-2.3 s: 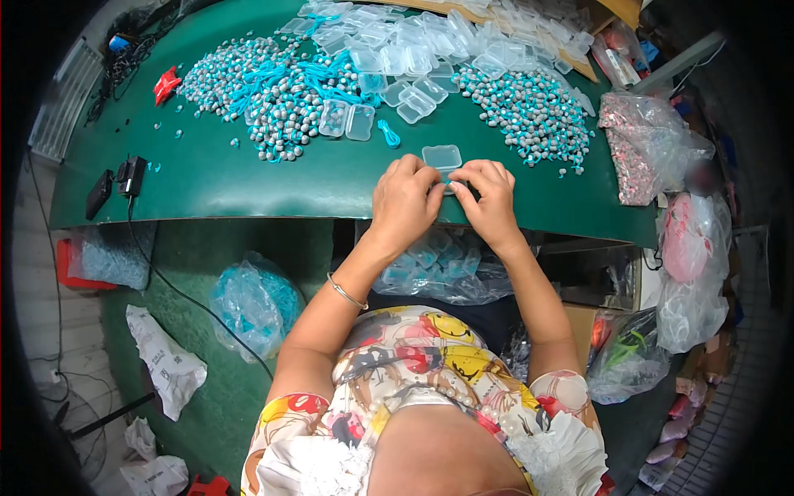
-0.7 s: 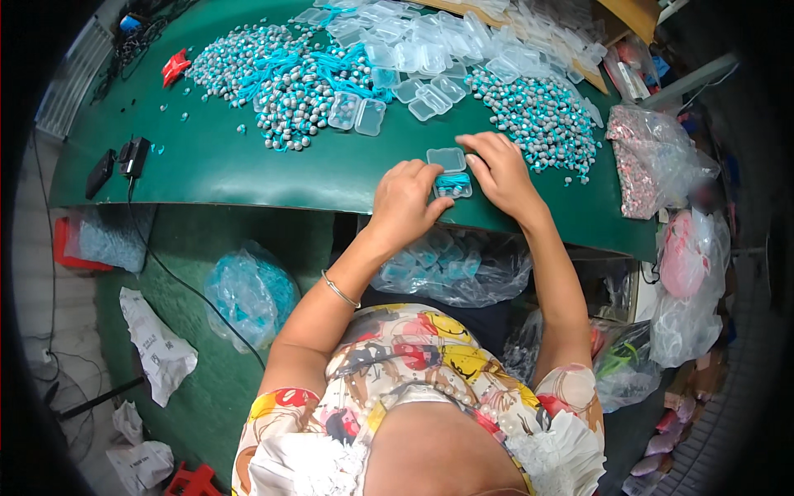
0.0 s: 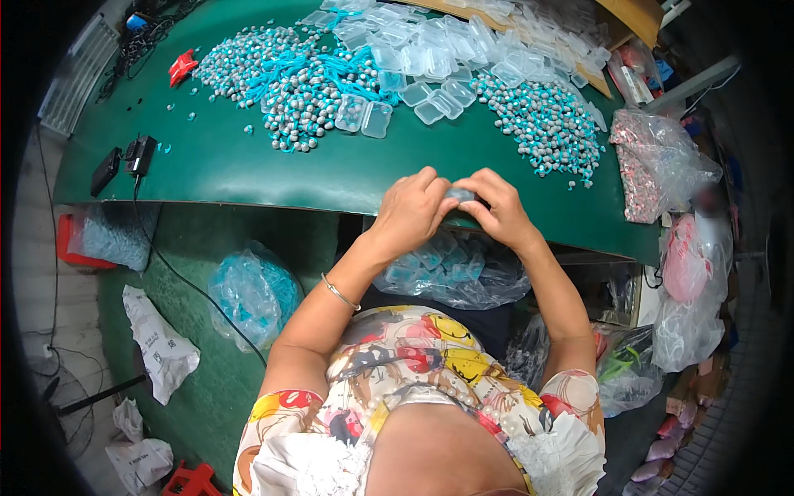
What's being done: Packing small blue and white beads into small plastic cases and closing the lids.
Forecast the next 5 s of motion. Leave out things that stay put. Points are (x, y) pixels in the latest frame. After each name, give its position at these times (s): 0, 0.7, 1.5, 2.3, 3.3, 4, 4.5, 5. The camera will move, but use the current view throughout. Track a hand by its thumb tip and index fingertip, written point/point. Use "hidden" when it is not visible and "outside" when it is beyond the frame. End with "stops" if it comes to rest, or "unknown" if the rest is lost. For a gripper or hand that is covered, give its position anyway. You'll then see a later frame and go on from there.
clear plastic case: (458, 92) (466, 110) (450, 172) (450, 168) (454, 176) (455, 176) (452, 175) (456, 182)
coiled blue cord: hidden hidden hidden hidden (381, 119) (441, 133) (451, 183) (455, 184)
left hand: (451, 200)/(447, 184) (396, 193)/(393, 179) (351, 160)/(352, 151) (448, 192)/(449, 180) (449, 200)/(447, 172) (449, 204)/(446, 173) (450, 203)/(445, 173) (454, 199)/(449, 152)
right hand: (460, 204)/(458, 185) (474, 139)/(478, 131) (496, 126)/(498, 119) (460, 182)/(462, 176) (430, 122)/(427, 111) (450, 143)/(448, 130) (471, 179)/(466, 168) (469, 173)/(467, 156)

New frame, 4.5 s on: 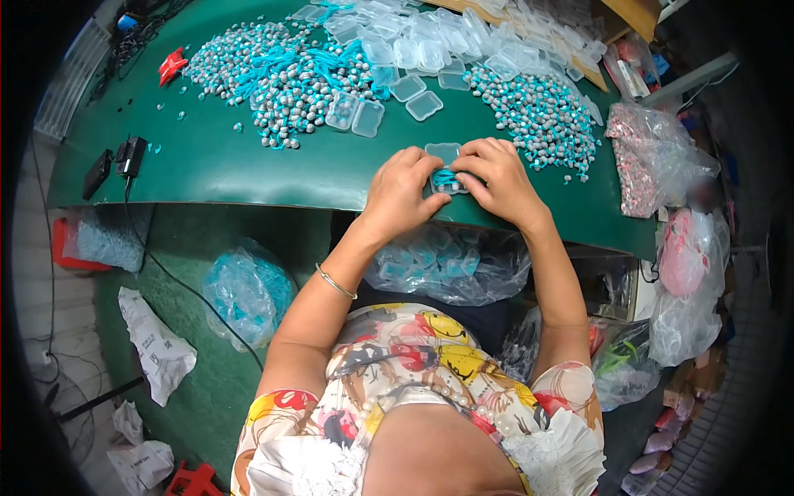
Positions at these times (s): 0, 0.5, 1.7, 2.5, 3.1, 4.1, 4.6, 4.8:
clear plastic case: (445, 170) (449, 177) (427, 195) hidden hidden hidden hidden hidden
clear plastic case: (355, 114) (355, 114) (355, 114) (440, 138) (442, 154) (445, 153) (443, 158) (441, 169)
left hand: (443, 198)/(438, 168) (447, 194)/(441, 146) (417, 203)/(412, 194) (361, 139)/(359, 123) (400, 139)/(404, 134) (434, 168)/(430, 162) (437, 179)/(435, 147) (435, 184)/(431, 156)
right hand: (464, 173)/(459, 162) (463, 167)/(460, 150) (418, 175)/(413, 171) (452, 143)/(455, 119) (478, 113)/(478, 102) (454, 171)/(452, 166) (453, 144)/(447, 137) (404, 111)/(397, 103)

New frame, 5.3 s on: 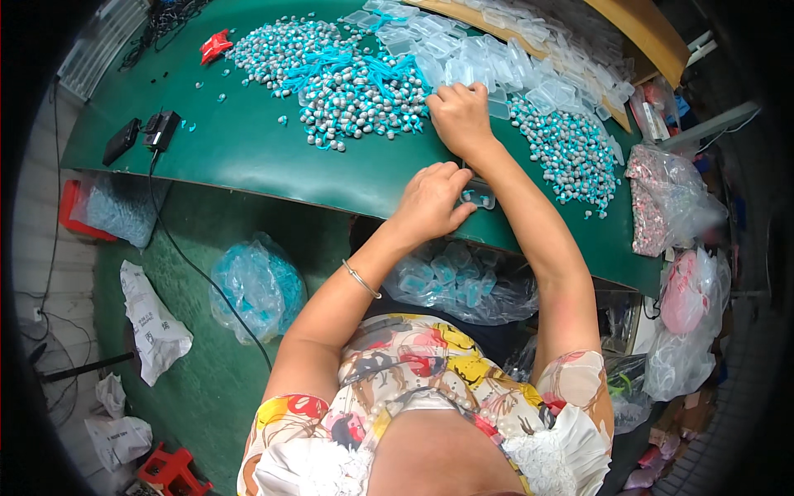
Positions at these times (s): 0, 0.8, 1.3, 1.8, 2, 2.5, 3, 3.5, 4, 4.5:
clear plastic case: (480, 127) (480, 127) (480, 127) (480, 127) (480, 127) (480, 127) (480, 127) (480, 148) (468, 168) (468, 168)
coiled blue cord: hidden (471, 184) (469, 188) (476, 190) (478, 190) (476, 201) hidden hidden hidden hidden
left hand: (470, 206)/(469, 177) (469, 208)/(467, 180) (470, 206)/(470, 177) (471, 207)/(468, 179) (470, 207)/(468, 179) (472, 207)/(476, 172) (462, 202)/(451, 197) (465, 228)/(462, 218) (423, 134)/(422, 133) (429, 162)/(430, 155)
right hand: (435, 108)/(434, 109) (482, 183)/(483, 175) (480, 188)/(481, 182) (490, 184)/(485, 176) (490, 177)/(489, 162) (494, 207)/(497, 184) (470, 205)/(468, 195) (480, 171)/(476, 164) (500, 151)/(501, 142) (516, 120)/(515, 120)

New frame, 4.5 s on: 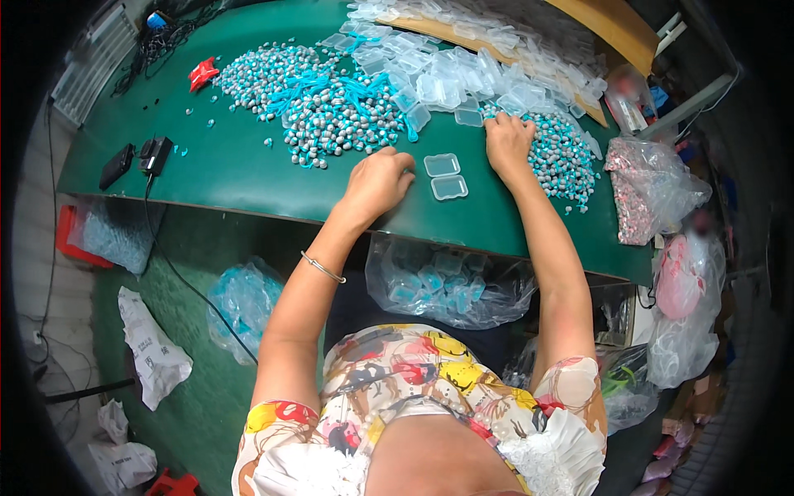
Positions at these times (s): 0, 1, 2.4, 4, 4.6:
coiled blue cord: (409, 128) (409, 128) (446, 184) hidden (447, 194)
left hand: (407, 174)/(408, 168) (440, 189)/(442, 183) (437, 212)/(432, 186) unknown
right hand: (490, 127)/(489, 127) (464, 195)/(456, 189) (463, 190)/(463, 180) (461, 184)/(457, 176) (453, 179)/(456, 165)

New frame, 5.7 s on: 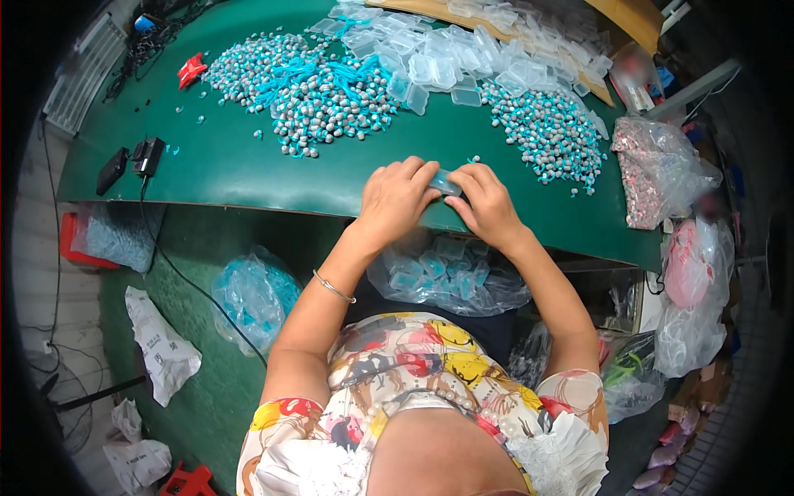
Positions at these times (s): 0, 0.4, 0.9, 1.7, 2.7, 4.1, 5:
clear plastic case: (444, 184) (427, 187) hidden hidden hidden hidden hidden
clear plastic case: (408, 93) (408, 93) (422, 92) (440, 161) (441, 158) (443, 164) (446, 168)
coiled blue cord: hidden hidden hidden (405, 95) (405, 95) (441, 171) (444, 172)
left hand: (435, 192)/(435, 167) (423, 183)/(418, 182) (456, 266)/(454, 252) (383, 115)/(386, 115) (435, 177)/(428, 166) (436, 191)/(429, 162) (436, 189)/(427, 162)
right hand: (450, 200)/(453, 182) (428, 172)/(429, 166) (434, 105)/(428, 86) (487, 145)/(486, 135) (450, 180)/(454, 175) (464, 173)/(457, 166) (458, 160)/(458, 144)

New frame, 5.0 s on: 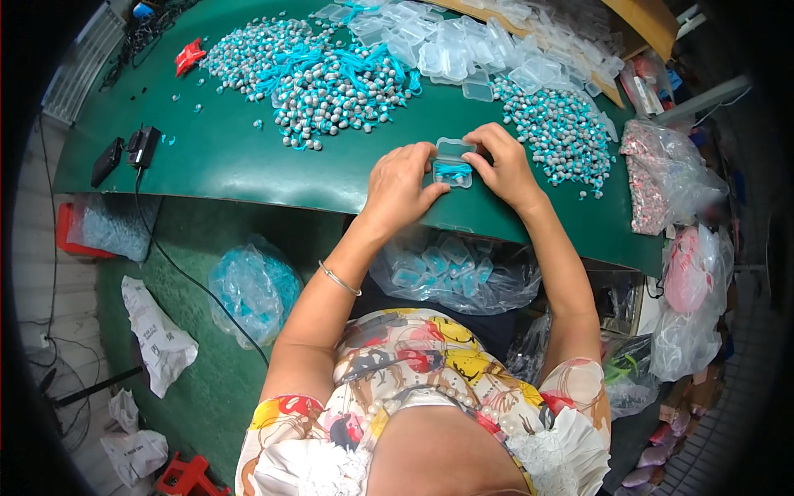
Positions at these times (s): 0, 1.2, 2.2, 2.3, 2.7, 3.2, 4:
clear plastic case: (454, 164) (454, 173) (453, 172) (455, 173) (455, 180) (486, 242) hidden
clear plastic case: (478, 86) (478, 86) (478, 86) (478, 86) (478, 86) (479, 92) (467, 125)
left hand: (444, 186)/(435, 158) (442, 187)/(446, 151) (443, 185)/(444, 154) (443, 186)/(445, 154) (446, 186)/(440, 172) (474, 250)/(466, 234) (398, 104)/(400, 101)
right hand: (467, 156)/(468, 140) (481, 178)/(476, 165) (480, 192)/(476, 176) (481, 189)/(481, 170) (458, 187)/(461, 173) (468, 102)/(477, 86) (456, 136)/(460, 101)

